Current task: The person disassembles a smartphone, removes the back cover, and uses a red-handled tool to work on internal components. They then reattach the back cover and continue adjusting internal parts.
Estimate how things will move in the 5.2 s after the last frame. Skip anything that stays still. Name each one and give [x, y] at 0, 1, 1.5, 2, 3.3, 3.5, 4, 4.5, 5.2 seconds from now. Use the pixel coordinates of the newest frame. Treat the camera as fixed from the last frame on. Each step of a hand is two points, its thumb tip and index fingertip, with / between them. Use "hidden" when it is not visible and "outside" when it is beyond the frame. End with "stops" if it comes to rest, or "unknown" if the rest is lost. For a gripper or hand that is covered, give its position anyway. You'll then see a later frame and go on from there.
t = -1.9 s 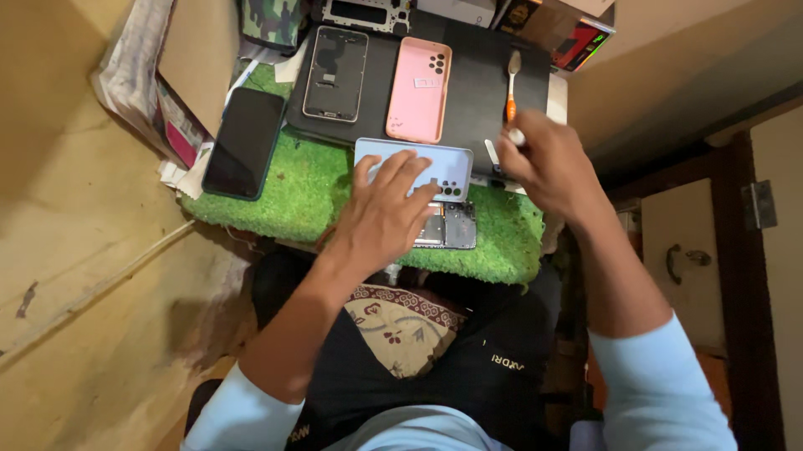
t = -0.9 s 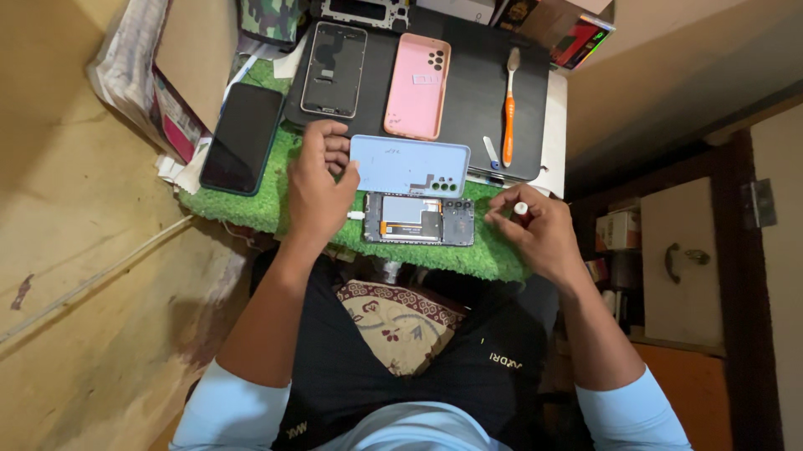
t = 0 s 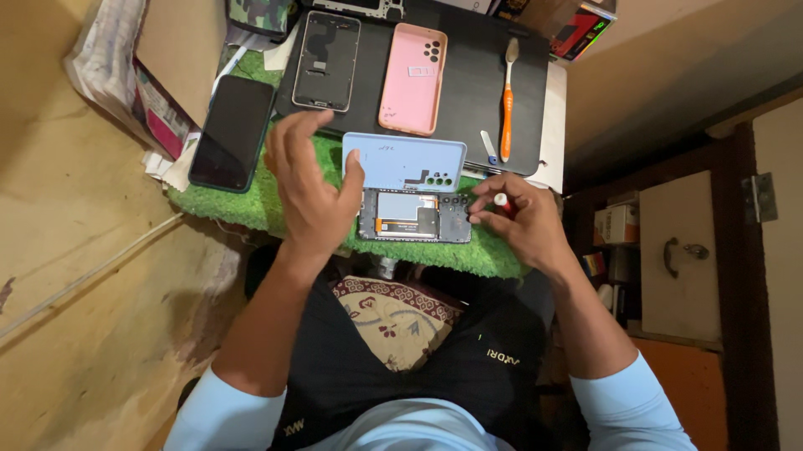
red-handled screwdriver with white cap: [502, 204] [501, 201] [564, 187] [533, 193] [505, 215] [492, 215] [482, 211] [512, 187] [518, 186]
left hand: [353, 155]/[326, 116] [392, 180]/[382, 146] [458, 254]/[464, 220] [453, 240]/[460, 218] [451, 242]/[453, 222] [450, 244]/[452, 225] [451, 244]/[453, 227] [443, 238]/[457, 226] [445, 242]/[460, 230]
right hand: [476, 216]/[474, 193] [474, 215]/[470, 169] [563, 190]/[576, 153] [533, 193]/[550, 173] [486, 222]/[486, 213] [477, 221]/[477, 211] [467, 220]/[471, 206] [504, 199]/[496, 170] [521, 188]/[542, 163]

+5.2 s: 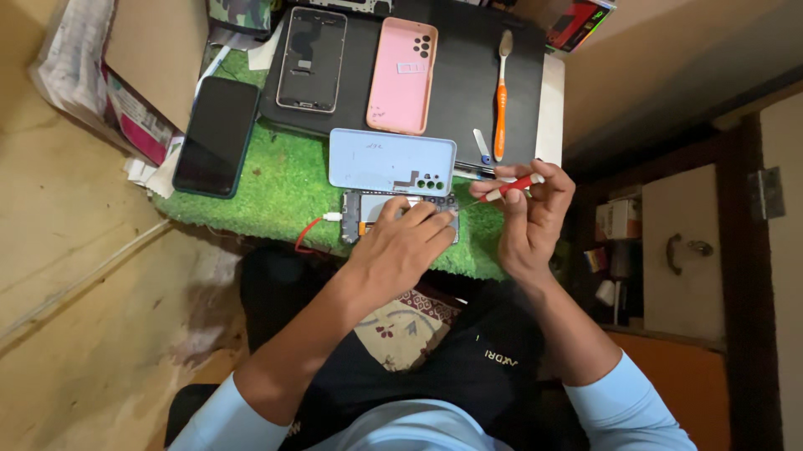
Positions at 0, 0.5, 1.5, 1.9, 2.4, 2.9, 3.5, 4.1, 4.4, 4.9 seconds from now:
red-handled screwdriver with white cap: [509, 188] [506, 189] [473, 201] [467, 200] [468, 195] [474, 196] [463, 204] [462, 195] [446, 97] [375, 103]
right hand: [513, 190]/[534, 163] [510, 191]/[528, 163] [479, 194]/[478, 170] [474, 197]/[471, 169] [465, 194]/[468, 180] [463, 189]/[474, 171] [469, 200]/[464, 179] [460, 196]/[463, 170] [434, 109]/[423, 88] [361, 104]/[366, 96]

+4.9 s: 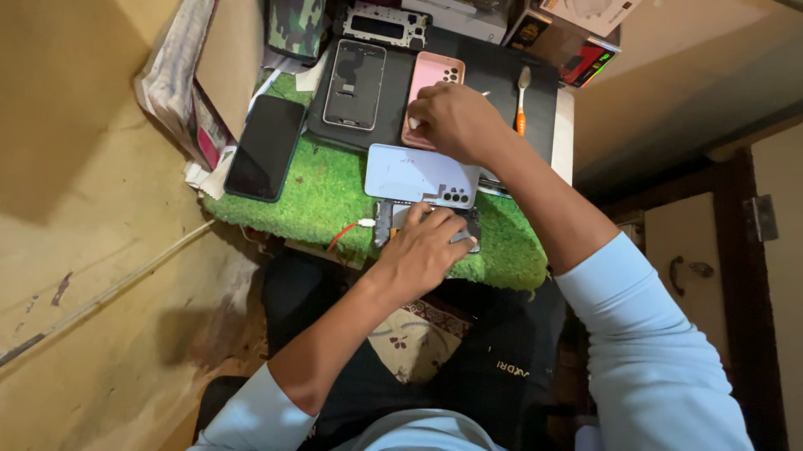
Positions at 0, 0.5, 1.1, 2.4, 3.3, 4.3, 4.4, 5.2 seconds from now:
red-handled screwdriver with white cap: [415, 124] [452, 106] [478, 214] [508, 191] [494, 193] [464, 208] [468, 209] [474, 202]
left hand: [453, 250]/[470, 245] [458, 254]/[470, 242] [451, 260]/[443, 218] [450, 260]/[447, 230] [450, 260]/[446, 229] [445, 259]/[439, 228] stops
right hand: [403, 124]/[407, 117] [441, 116]/[451, 104] [475, 227]/[472, 213] [509, 193]/[528, 159] [497, 194]/[512, 163] [464, 216]/[468, 189] [459, 211]/[459, 188] [460, 201]/[465, 184]

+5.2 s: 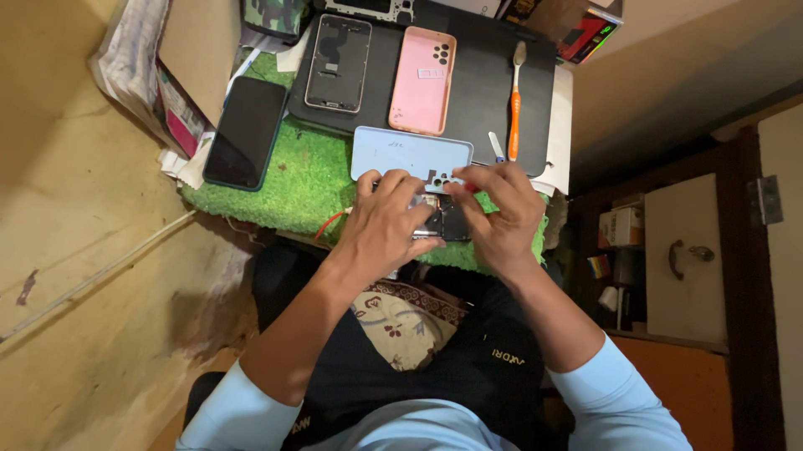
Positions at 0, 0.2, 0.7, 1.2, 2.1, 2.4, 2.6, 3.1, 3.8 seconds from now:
red-handled screwdriver with white cap: [465, 188] [455, 187] [451, 190] [458, 188] [401, 103] [405, 98] [436, 96] [502, 199] [487, 193]
left hand: [439, 249]/[430, 210] [439, 248]/[429, 209] [438, 249]/[428, 212] [437, 249]/[432, 210] [436, 245]/[429, 211] [438, 246]/[429, 210] [438, 248]/[428, 211] [369, 153]/[341, 114] [365, 164]/[348, 126]
right hand: [451, 186]/[456, 169] [459, 193]/[451, 166] [443, 191]/[445, 171] [448, 197]/[450, 165] [385, 111]/[399, 101] [389, 104]/[404, 94] [424, 101]/[436, 94] [491, 206]/[494, 196] [483, 198]/[482, 190]

